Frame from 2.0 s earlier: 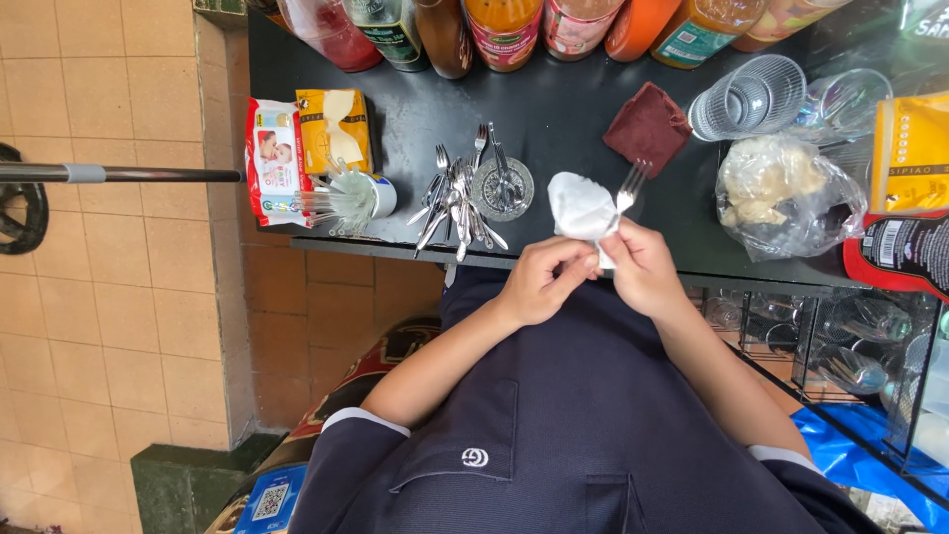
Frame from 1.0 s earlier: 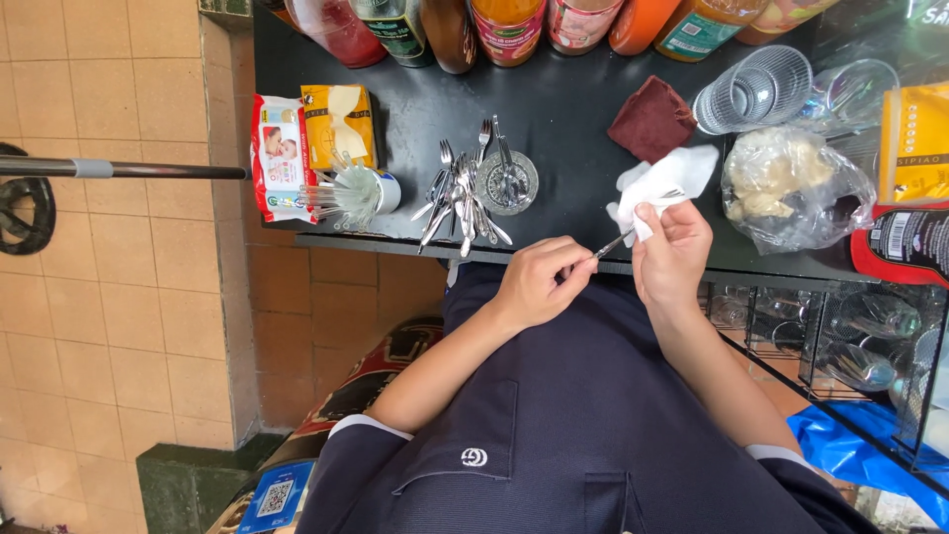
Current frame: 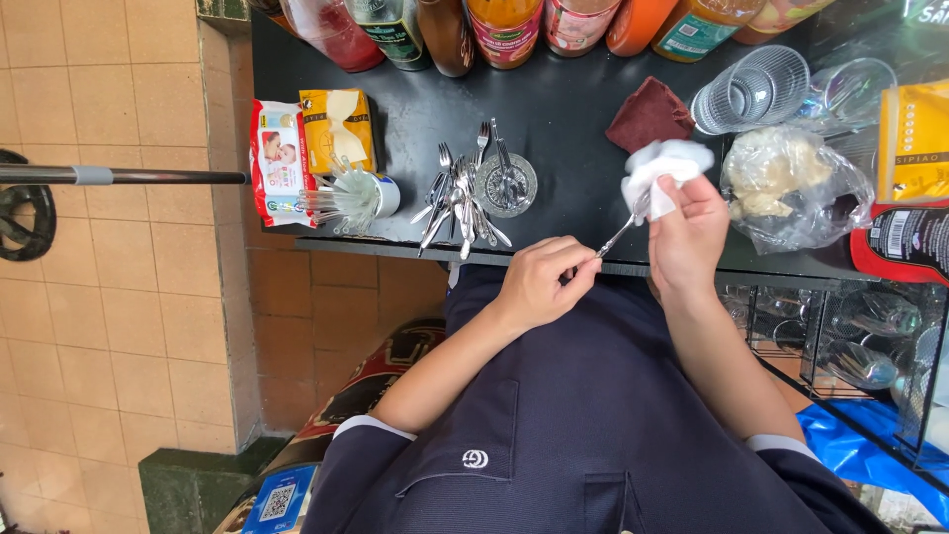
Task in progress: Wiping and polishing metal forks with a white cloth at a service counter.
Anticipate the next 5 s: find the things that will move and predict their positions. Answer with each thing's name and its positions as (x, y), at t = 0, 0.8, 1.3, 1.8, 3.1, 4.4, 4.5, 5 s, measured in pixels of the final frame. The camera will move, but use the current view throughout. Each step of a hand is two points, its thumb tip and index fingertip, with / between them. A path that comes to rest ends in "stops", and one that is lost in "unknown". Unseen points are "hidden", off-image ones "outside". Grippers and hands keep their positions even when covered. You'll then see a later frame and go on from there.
white wipe cloth: (661, 174) (547, 259) (572, 251) (610, 234) (564, 230) (448, 288) (445, 294) (401, 272)
small metal fork: (621, 233) (535, 231) (432, 178) (459, 193) hidden hidden hidden hidden
metal mixer beater: (504, 166) (504, 166) (504, 166) (504, 166) (541, 179) (404, 238) (405, 254) (362, 236)
left hand: (595, 263)/(595, 264) (538, 242)/(542, 237) (442, 184)/(457, 199) (465, 201)/(462, 197) (445, 205)/(454, 207) (342, 196)/(348, 213) (369, 235)/(354, 234) (325, 196)/(307, 215)
right hand: (660, 179)/(654, 160) (546, 265)/(541, 266) (580, 256)/(565, 257) (641, 227)/(610, 219) (589, 234)/(563, 231) (448, 272)/(434, 273) (445, 274)/(429, 281) (403, 274)/(416, 278)

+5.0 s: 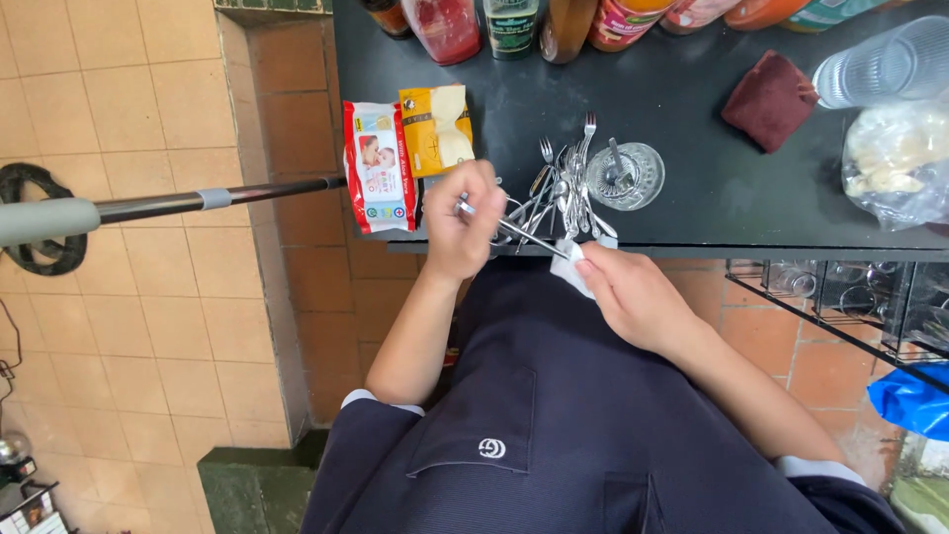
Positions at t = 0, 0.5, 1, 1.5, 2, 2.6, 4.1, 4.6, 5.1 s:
white wipe cloth: (574, 267) (599, 223) (604, 196) (595, 246) (579, 261) (575, 257) (568, 267) (569, 261) (563, 258)
metal mixer beater: (516, 228) (546, 226) (549, 216) (549, 199) (520, 208) (519, 207) (536, 221) (519, 207) (525, 209)
left hand: (499, 187)/(473, 209) (540, 218)/(524, 214) (548, 189)/(536, 200) (517, 160)/(517, 164) (484, 162)/(488, 180) (490, 163)/(488, 184) (512, 183)/(519, 197) (485, 164)/(494, 184) (499, 168)/(502, 185)
right hand: (582, 269)/(587, 271) (572, 253)/(580, 252) (576, 235)/(577, 215) (592, 232)/(581, 248) (586, 243)/(571, 254) (576, 246)/(581, 262) (572, 250)/(561, 268) (572, 250)/(580, 265) (568, 246)/(578, 261)

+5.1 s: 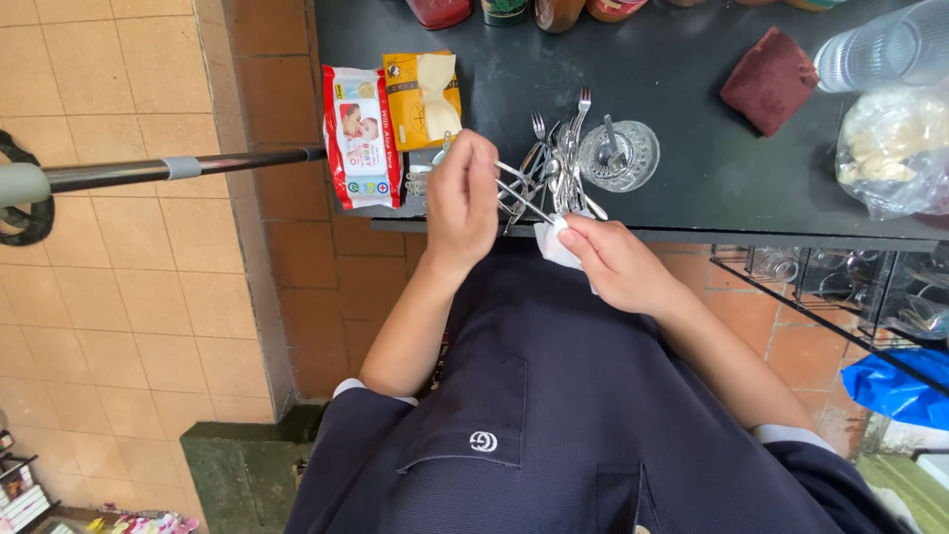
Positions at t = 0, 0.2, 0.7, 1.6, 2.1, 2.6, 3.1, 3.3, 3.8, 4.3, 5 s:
white wipe cloth: (556, 245) (566, 247) (592, 245) (624, 194) (637, 194) (632, 189) (624, 176) (623, 165) (649, 163) (687, 157) (697, 187)
metal mixer beater: (517, 193) (529, 182) (514, 168) (588, 192) (594, 207) (596, 210) (598, 169) (587, 150) (602, 158) (629, 170) (627, 168)
left hand: (490, 150)/(493, 167) (534, 175)/(512, 144) (532, 181)/(540, 186) (590, 215)/(594, 223) (595, 223)/(601, 239) (592, 221)/(596, 239) (573, 207)/(582, 241) (561, 185)/(572, 217) (572, 192)/(578, 202) (596, 208)/(600, 221) (603, 204)/(606, 215)
right hand: (561, 232)/(572, 247) (573, 236)/(564, 248) (593, 243)/(582, 253) (616, 198)/(600, 193) (630, 194)/(612, 192) (622, 193)/(612, 192) (631, 173)/(619, 170) (608, 164)/(602, 157) (646, 155)/(634, 147) (679, 154)/(678, 140) (745, 154)/(702, 149)

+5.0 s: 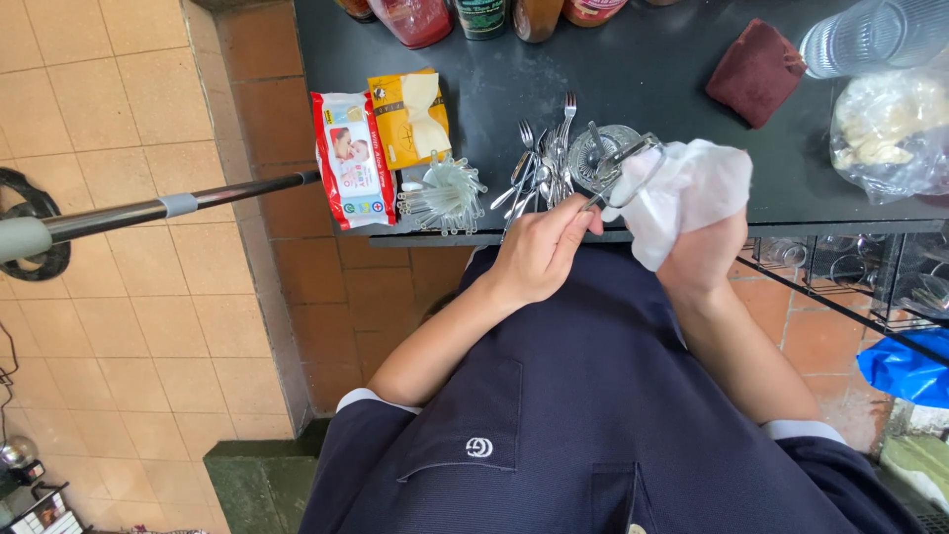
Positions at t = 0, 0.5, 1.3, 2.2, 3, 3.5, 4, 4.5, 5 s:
white wipe cloth: (682, 193) (615, 212) (630, 217) (643, 211) (613, 181) (664, 136) (627, 166) (674, 170) (617, 192)
metal mixer beater: (611, 178) (623, 171) (615, 177) (621, 188) (590, 168) (599, 172) (622, 189) (615, 178) (566, 194)
left hand: (589, 215)/(594, 225) (589, 212)/(597, 210) (572, 209)/(585, 243) (593, 223)/(599, 242) (571, 211)/(588, 224) (579, 207)/(590, 204) (603, 223)/(611, 223) (611, 221)/(608, 164) (560, 190)/(574, 177)
right hand: (727, 159)/(685, 156) (605, 208)/(600, 201) (624, 197)/(612, 193) (625, 199)/(623, 197) (607, 180)/(601, 175) (658, 145)/(652, 136) (614, 191)/(619, 182) (667, 166)/(660, 163) (624, 186)/(613, 181)

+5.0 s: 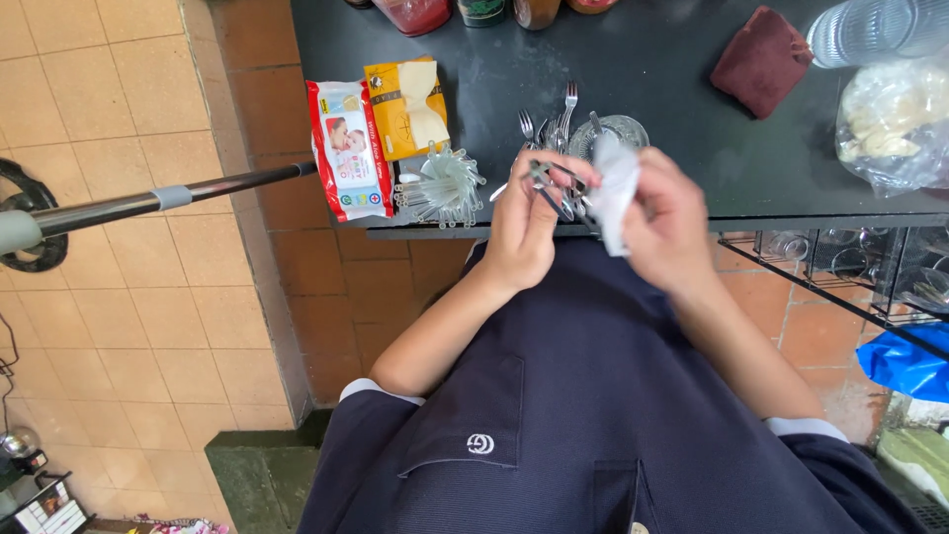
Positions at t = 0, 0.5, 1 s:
white wipe cloth: (614, 190) (562, 256) (607, 250)
metal mixer beater: (560, 193) (527, 191) (580, 176)
left hand: (554, 189)/(570, 175) (497, 165)/(534, 173) (576, 157)/(586, 154)
right hand: (621, 184)/(611, 179) (573, 241)/(553, 244) (611, 222)/(592, 231)

